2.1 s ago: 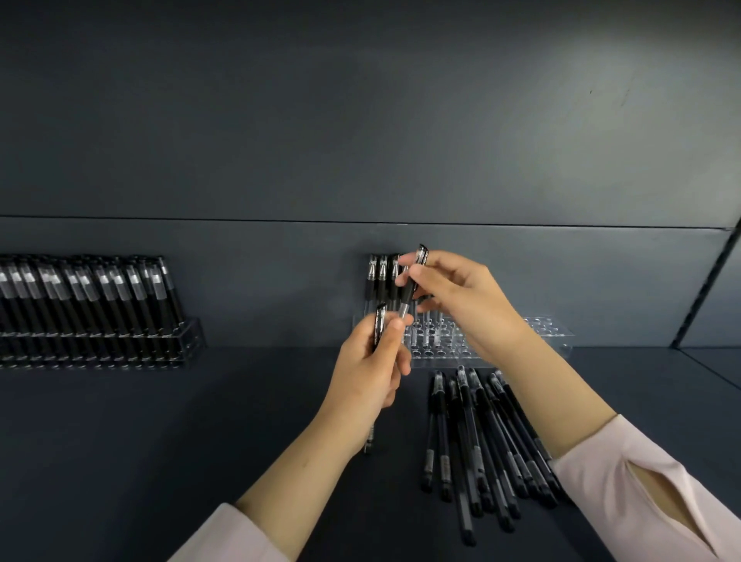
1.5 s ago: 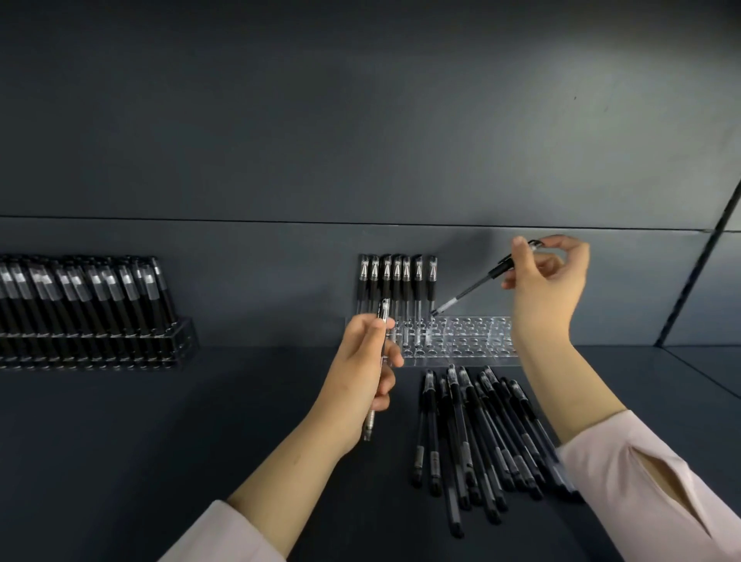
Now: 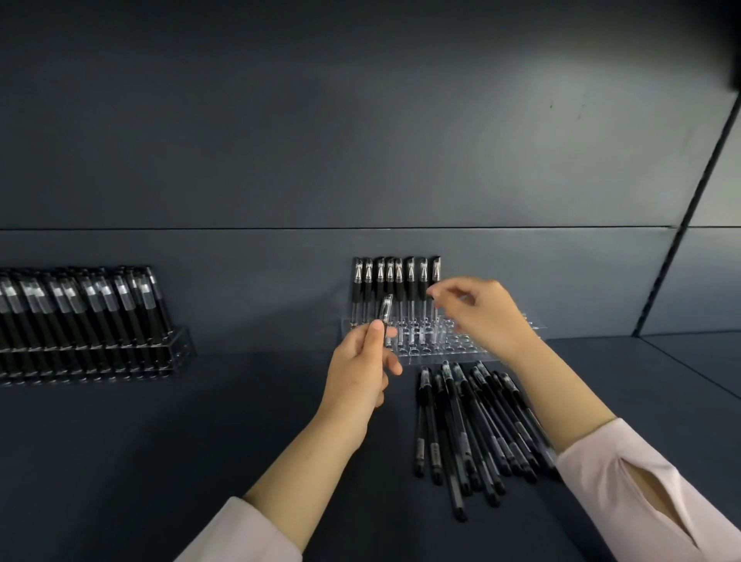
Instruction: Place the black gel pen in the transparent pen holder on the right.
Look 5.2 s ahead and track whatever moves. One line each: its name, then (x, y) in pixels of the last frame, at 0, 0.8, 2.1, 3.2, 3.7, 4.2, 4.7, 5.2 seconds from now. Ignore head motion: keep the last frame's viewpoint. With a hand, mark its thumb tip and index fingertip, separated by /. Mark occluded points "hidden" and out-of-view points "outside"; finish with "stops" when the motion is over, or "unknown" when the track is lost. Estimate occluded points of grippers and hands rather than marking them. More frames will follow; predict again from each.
black gel pen: (381, 342) (481, 291) (448, 288) stops
bunch of black gel pens: (445, 431) (445, 431) (445, 431) (476, 415) (482, 406) (481, 353) (431, 343) (420, 347)
black gel pen: hidden hidden hidden hidden hidden (489, 333) (503, 266) (475, 282)
left hand: (378, 322)/(396, 329) (415, 328)/(417, 318) (416, 344)/(404, 321) (476, 402)/(452, 410) (488, 371)/(480, 376) (497, 330)/(492, 331) (443, 312)/(439, 316) (430, 316)/(429, 316)
right hand: (433, 289)/(425, 290) (508, 267)/(518, 247) (461, 293)/(458, 269) (517, 331)/(512, 339) (510, 325)/(499, 330) (502, 302)/(509, 278) (520, 246)/(534, 220) (484, 267)/(485, 244)

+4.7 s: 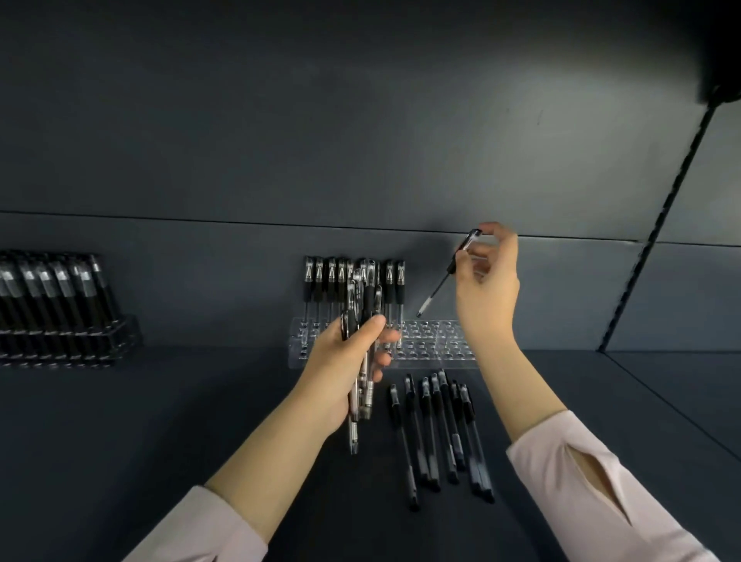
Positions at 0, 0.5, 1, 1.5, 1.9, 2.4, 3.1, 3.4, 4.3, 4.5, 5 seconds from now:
bunch of black gel pens: (360, 348) (350, 351) (356, 362) (359, 359) (348, 356) (350, 355) (362, 358) (361, 356) (351, 356) stops
black gel pen: (449, 272) (423, 288) (413, 293) stops
black gel pen: hidden hidden hidden (380, 347) (420, 303) (462, 288) (426, 292) stops
black gel pen: hidden hidden hidden hidden hidden hidden hidden (384, 311) (478, 284) (466, 285) (437, 293)
left hand: (382, 317)/(382, 320) (370, 320)/(373, 319) (373, 331)/(380, 334) (388, 324)/(396, 325) (368, 321)/(376, 323) (365, 328)/(374, 325) (379, 330)/(388, 330) (380, 330)/(386, 332) (367, 320)/(375, 324) stops
right hand: (467, 253)/(480, 227) (432, 272)/(434, 249) (419, 298)/(420, 256) (399, 293)/(387, 285) (456, 278)/(466, 271) (489, 264)/(493, 254) (426, 296)/(430, 257) (415, 278)/(411, 260) (501, 266)/(521, 248) (482, 270)/(496, 247) (444, 285)/(442, 258)

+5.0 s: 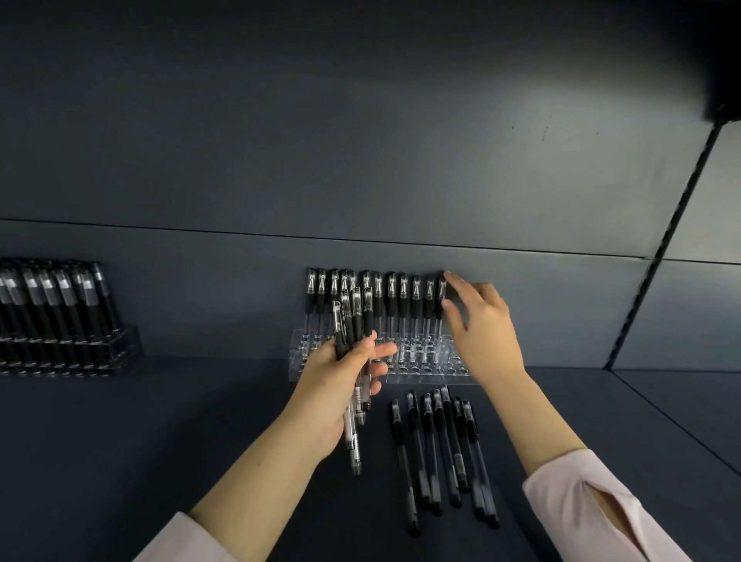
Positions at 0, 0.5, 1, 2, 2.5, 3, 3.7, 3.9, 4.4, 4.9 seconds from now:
bunch of black gel pens: (353, 371) (363, 369) (350, 371) (361, 371) (370, 372) (370, 381) (363, 374) (364, 374) (369, 381) (370, 391)
black gel pen: hidden (390, 340) (484, 297) (453, 309) stops
black gel pen: hidden hidden hidden (387, 328) (404, 325) (507, 303) (466, 308) stops
black gel pen: hidden hidden hidden hidden hidden hidden (383, 319) (390, 323) (411, 326) (518, 304)
left hand: (370, 338)/(380, 339) (388, 337)/(392, 335) (370, 333)/(376, 332) (381, 341)/(391, 336) (393, 341)/(404, 333) (388, 351)/(398, 352) (384, 337)/(393, 326) (386, 335)/(395, 332) (398, 340)/(407, 336) (383, 348)/(386, 353)
right hand: (449, 299)/(447, 272) (404, 302)/(400, 290) (514, 285)/(531, 261) (461, 302)/(460, 270) (412, 298)/(414, 289) (525, 292)/(545, 264) (474, 303)/(470, 274) (474, 295)/(475, 265) (420, 295)/(426, 280) (537, 294)/(561, 275)

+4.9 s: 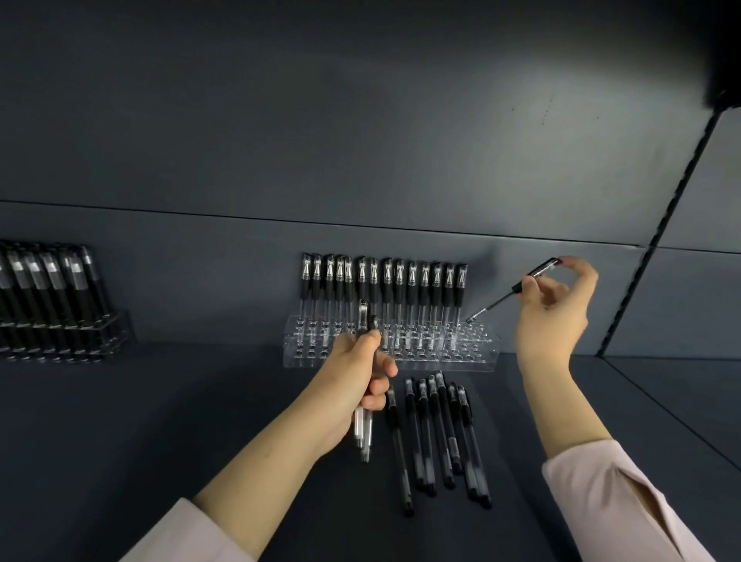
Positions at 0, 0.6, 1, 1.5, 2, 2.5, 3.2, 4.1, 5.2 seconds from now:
bunch of black gel pens: (365, 377) (364, 365) (367, 348) hidden hidden hidden hidden hidden hidden
black gel pen: (514, 290) (478, 295) stops
black gel pen: hidden hidden hidden (388, 324) (515, 287) (505, 294) (483, 295) stops
black gel pen: hidden hidden hidden (379, 318) (375, 320) (373, 321) (385, 317) (327, 273) (299, 296)
left hand: (379, 334)/(381, 339) (378, 336)/(388, 334) (379, 328)/(387, 330) (392, 319)/(398, 319) (374, 320)/(394, 326) (373, 323)/(390, 331) (374, 321)/(388, 333) (288, 320)/(290, 315) (312, 302)/(315, 298)
right hand: (533, 281)/(557, 262) (488, 282)/(491, 257) (473, 279)/(473, 258) (395, 293)/(403, 284) (547, 271)/(568, 263) (521, 273)/(530, 259) (417, 290)/(408, 288) (347, 249)/(354, 229) (392, 298)/(386, 275)

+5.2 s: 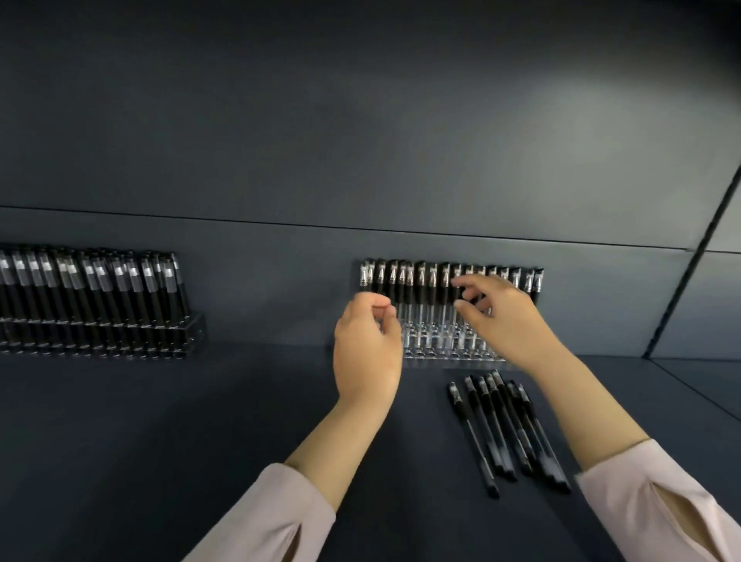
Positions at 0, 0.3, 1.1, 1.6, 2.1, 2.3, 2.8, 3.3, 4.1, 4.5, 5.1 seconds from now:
bunch of black gel pens: (507, 431) (503, 425) (498, 391) (522, 385) (451, 373) (395, 352) (320, 330) (321, 333) (328, 338) (332, 337) (341, 340)
black gel pen: hidden hidden hidden hidden (587, 355) (528, 319) (424, 282) (391, 298) (381, 296) (375, 295) (371, 295)
left hand: (388, 303)/(388, 299) (516, 402)/(457, 382) (523, 409)/(510, 415) (567, 374)/(566, 393) (494, 354)/(490, 356) (425, 332)/(425, 335) (337, 307)/(339, 311) (334, 308)/(337, 319) (342, 301)/(341, 321) (346, 303)/(348, 310) (354, 313)/(357, 316)
right hand: (457, 299)/(449, 279) (542, 356)/(529, 349) (569, 357)/(566, 368) (578, 337)/(560, 353) (586, 325)/(603, 304) (536, 292)/(553, 261) (439, 267)/(456, 240) (411, 286)/(419, 259) (390, 306)/(401, 251) (378, 299)/(384, 244) (376, 303)/(379, 263)

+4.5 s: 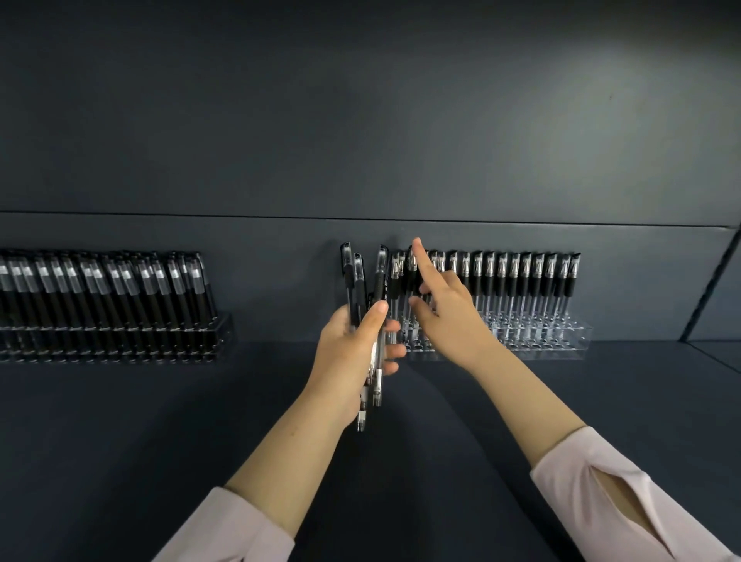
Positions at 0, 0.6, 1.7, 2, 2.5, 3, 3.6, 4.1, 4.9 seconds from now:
black gel pen: hidden hidden (453, 285) (437, 292) (425, 291) stops
black gel pen: hidden hidden (373, 301) (375, 300) (382, 303) (410, 312) (486, 261) (443, 282) (437, 284)
left hand: (383, 297)/(384, 304) (391, 307)/(393, 310) (373, 314)/(374, 318) (374, 313)/(376, 316) (382, 316)/(382, 314) (405, 316)/(405, 312) (392, 311)/(390, 316) stops
right hand: (411, 292)/(417, 234) (412, 295)/(412, 254) (473, 257)/(484, 250) (455, 266)/(455, 255) (416, 301)/(430, 245) (420, 282)/(418, 283) (503, 243)/(504, 239) (445, 265)/(450, 262) (441, 278)/(443, 279)

